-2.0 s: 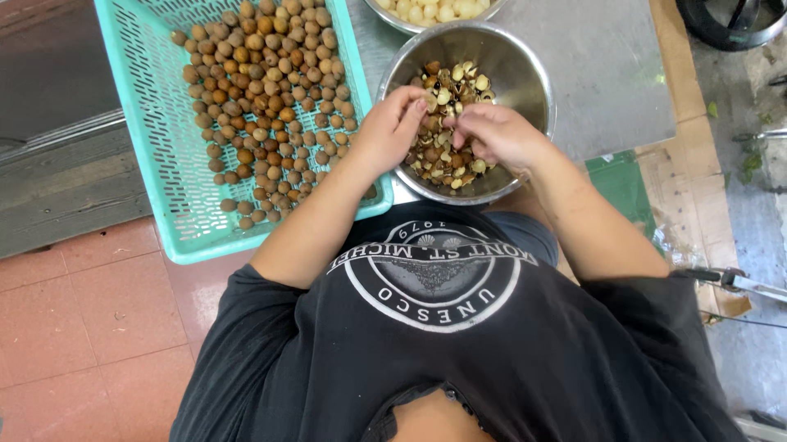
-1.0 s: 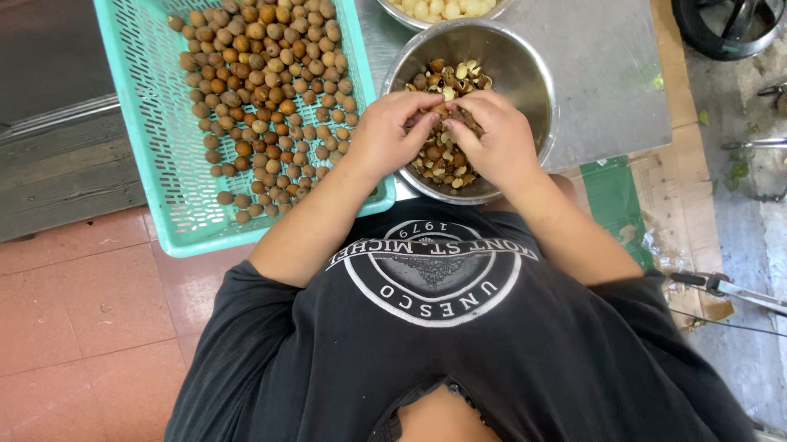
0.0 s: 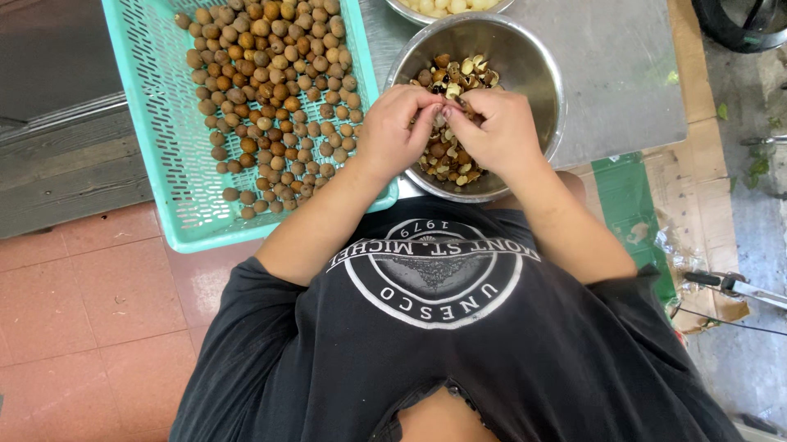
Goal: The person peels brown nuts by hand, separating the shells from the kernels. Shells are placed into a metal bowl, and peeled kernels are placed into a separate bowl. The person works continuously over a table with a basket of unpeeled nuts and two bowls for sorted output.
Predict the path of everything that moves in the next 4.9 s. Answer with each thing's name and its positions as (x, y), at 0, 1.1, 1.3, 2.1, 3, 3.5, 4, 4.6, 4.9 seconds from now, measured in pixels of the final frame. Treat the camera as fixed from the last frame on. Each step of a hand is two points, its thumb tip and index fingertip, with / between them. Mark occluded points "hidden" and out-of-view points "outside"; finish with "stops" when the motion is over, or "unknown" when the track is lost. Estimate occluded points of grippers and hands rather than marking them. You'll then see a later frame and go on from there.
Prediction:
thin wooden-handled pitting tool: (470, 113) hidden hidden (468, 127) (473, 101) hidden hidden (459, 164) (473, 156)
round brown longan fruit: (441, 112) (427, 107) (431, 109) (443, 96) (443, 92) (439, 102) hidden hidden hidden
left hand: (436, 106)/(437, 101) (413, 82)/(421, 78) (415, 82)/(422, 77) (419, 80)/(431, 77) (430, 78)/(440, 79) (435, 87)/(434, 74) (292, 85)/(291, 74) (274, 100)/(283, 85) (292, 95)/(283, 75)
right hand: (445, 114)/(456, 110) (438, 119)/(443, 92) (434, 118)/(438, 94) (450, 97)/(448, 86) (442, 95)/(445, 79) (442, 103)/(447, 95) outside (465, 122)/(449, 122) (468, 128)/(452, 108)

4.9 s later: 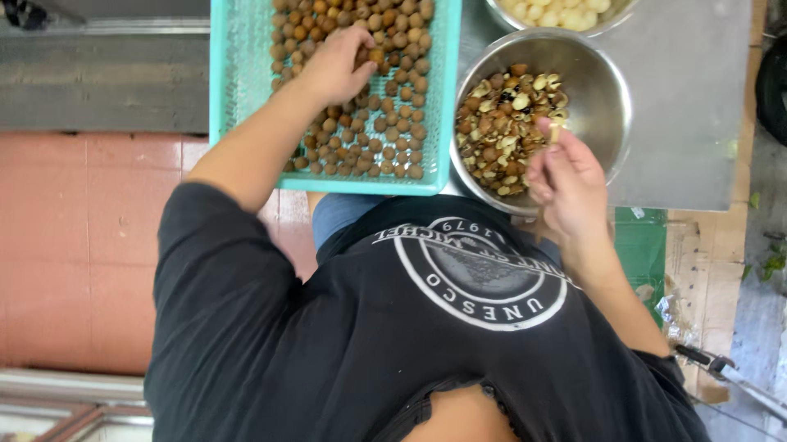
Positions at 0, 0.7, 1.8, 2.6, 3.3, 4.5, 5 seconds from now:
thin wooden-handled pitting tool: (548, 178) (600, 153) (550, 126) (549, 127) (588, 153) (544, 148) (572, 122)
round brown longan fruit: (373, 55) (507, 106) (509, 98) (524, 99) (528, 106) (511, 120) (538, 108)
left hand: (373, 66)/(370, 44) (501, 94)/(518, 96) (503, 83)/(525, 93) (521, 103)/(533, 78) (518, 102)/(525, 89) (515, 92)/(502, 135) (525, 122)/(546, 94)
right hand: (553, 149)/(543, 125) (536, 136)/(525, 95) (544, 130)/(557, 107) (543, 120)/(541, 112) (550, 122)/(555, 118) (533, 131)/(521, 142) (552, 120)/(560, 103)

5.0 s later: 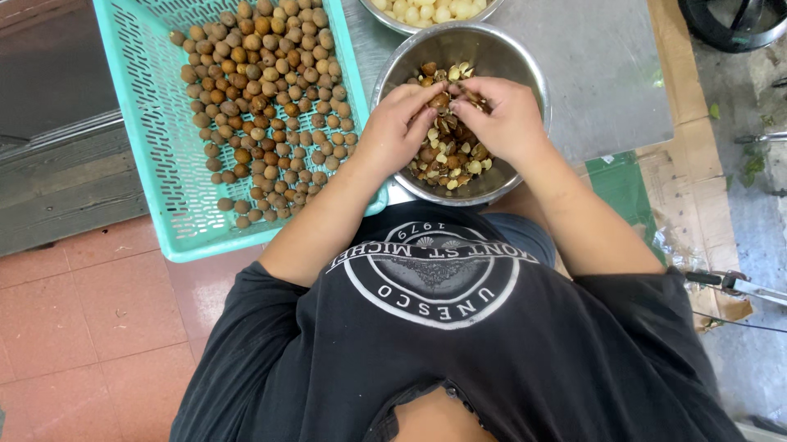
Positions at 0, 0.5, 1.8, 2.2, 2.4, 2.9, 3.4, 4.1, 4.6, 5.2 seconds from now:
thin wooden-handled pitting tool: (477, 102) (469, 85) hidden hidden hidden hidden hidden (469, 126) (461, 129) (438, 122)
round brown longan fruit: (441, 99) (438, 97) outside hidden hidden hidden hidden hidden hidden hidden
round brown longan fruit: hidden hidden hidden hidden hidden hidden (273, 14) (378, 106) (384, 103) (404, 103)
left hand: (434, 115)/(442, 85) (428, 102)/(434, 80) (408, 85)/(406, 54) (228, 32)/(205, 16) (279, 67)/(254, 26) (263, 44)/(260, 44) (271, 20)/(272, 4) (373, 104)/(395, 91) (373, 102)/(389, 100) (401, 112)/(413, 86)
right hand: (458, 106)/(460, 89) (458, 84)/(456, 88) outside (458, 80)/(450, 51) (468, 115)/(461, 84) (492, 138)/(482, 110) (471, 140)/(457, 122) (412, 128)/(381, 98) (407, 118)/(386, 91) (439, 131)/(440, 113)

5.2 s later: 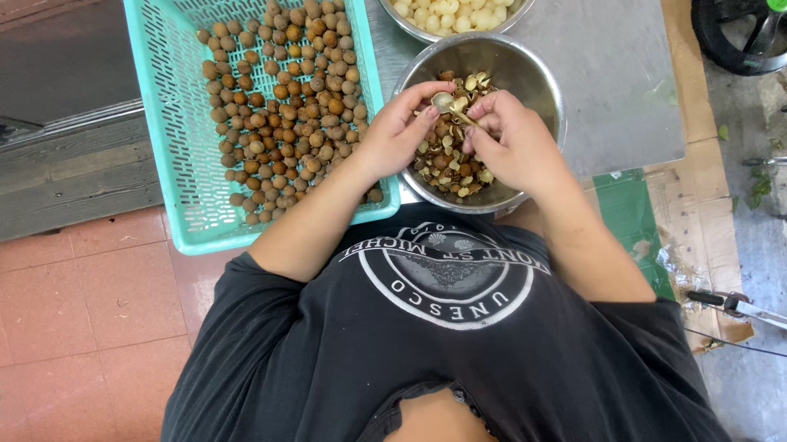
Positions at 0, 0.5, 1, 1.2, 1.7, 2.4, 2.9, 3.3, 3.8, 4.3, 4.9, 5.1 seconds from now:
thin wooden-handled pitting tool: (472, 124) (475, 122) (483, 117) (489, 130) (480, 122) (506, 146) (517, 149) (516, 154) (474, 139) (498, 121) (484, 105) (473, 144)
round brown longan fruit: (441, 103) (443, 106) (435, 103) (440, 104) (446, 104) (443, 113) (451, 121) (442, 131) (445, 132) (442, 106) (452, 109) (452, 107)
left hand: (438, 112)/(451, 87) (439, 114)/(449, 90) (432, 106)/(443, 87) (436, 106)/(447, 86) (440, 112)/(449, 85) (431, 107)/(445, 110) (442, 106)/(452, 106) (440, 101)/(446, 137) (441, 103)/(439, 146) (443, 113)/(449, 90) (440, 106)/(444, 102) (436, 104)/(439, 97)
right hand: (473, 132)/(475, 115) (473, 121)/(469, 113) (486, 123)/(488, 113) (495, 133)/(486, 118) (475, 120)/(476, 111) (462, 127)/(467, 123) (467, 128)/(471, 122) (459, 142)/(468, 137) (462, 134)/(460, 142) (486, 129)/(488, 124) (464, 99)/(466, 101) (469, 97)/(462, 101)

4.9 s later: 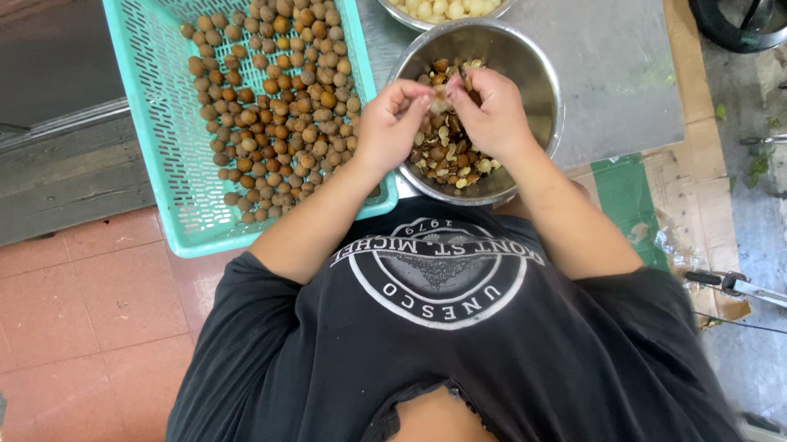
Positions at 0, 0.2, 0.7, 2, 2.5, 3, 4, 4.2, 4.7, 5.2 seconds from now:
thin wooden-handled pitting tool: (472, 93) (463, 134) (510, 118) hidden hidden (497, 120) (464, 106) (459, 104) (460, 102) (496, 132)
round brown longan fruit: hidden hidden hidden hidden (295, 49) (400, 82) (448, 144) (426, 89) (430, 86) (428, 100)
left hand: (427, 97)/(431, 92) (423, 95)/(425, 87) (427, 98)/(434, 88) (245, 57)/(249, 46) (284, 49)/(293, 39) (393, 89)/(409, 62) (444, 146)/(455, 138) (420, 97)/(428, 67) (427, 100)/(430, 65) (415, 97)/(430, 96)
right hand: (451, 88)/(453, 90) (456, 85)/(449, 90) (467, 121)/(431, 96) (482, 46)/(473, 18) (450, 121)/(436, 105) (435, 110)/(410, 69) (470, 80)/(461, 62) (466, 118)/(468, 91) (461, 104)/(452, 94) (447, 118)/(448, 107)

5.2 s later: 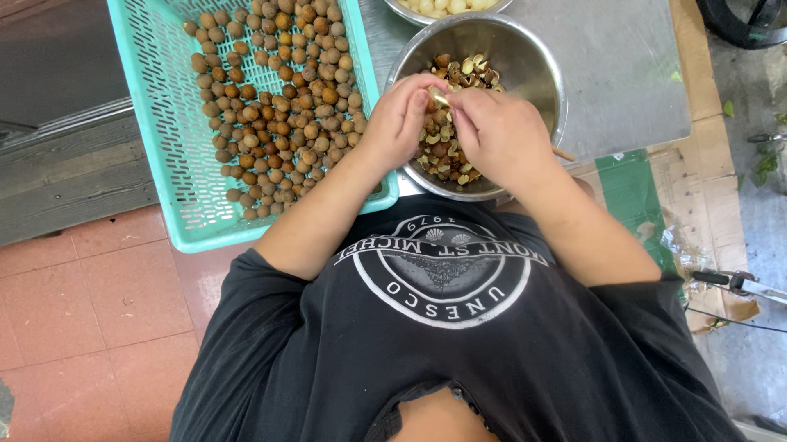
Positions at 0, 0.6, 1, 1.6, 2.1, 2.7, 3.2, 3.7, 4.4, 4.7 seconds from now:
thin wooden-handled pitting tool: (502, 126) (523, 122) (523, 125) (469, 124) (492, 86) (504, 109) (503, 114) (502, 120) hidden hidden
round brown longan fruit: (434, 96) (442, 101) (437, 118) (435, 114) (440, 93) (443, 103) (424, 71) (449, 90) hidden hidden
left hand: (422, 93)/(437, 92) (434, 100)/(440, 91) (433, 93)/(436, 123) (431, 86)/(439, 130) (442, 107)/(445, 80) (445, 115)/(447, 88) (430, 89)/(426, 63) (441, 93)/(441, 81) (382, 72)/(387, 48) (244, 104)/(227, 74)
right hand: (453, 112)/(454, 102) (460, 110)/(470, 106) (460, 122)/(463, 115) (455, 120)/(450, 137) (473, 97)/(478, 81) (457, 108)/(455, 95) (451, 109)/(460, 110) (466, 103)/(444, 74) outside (488, 45)/(480, 31)

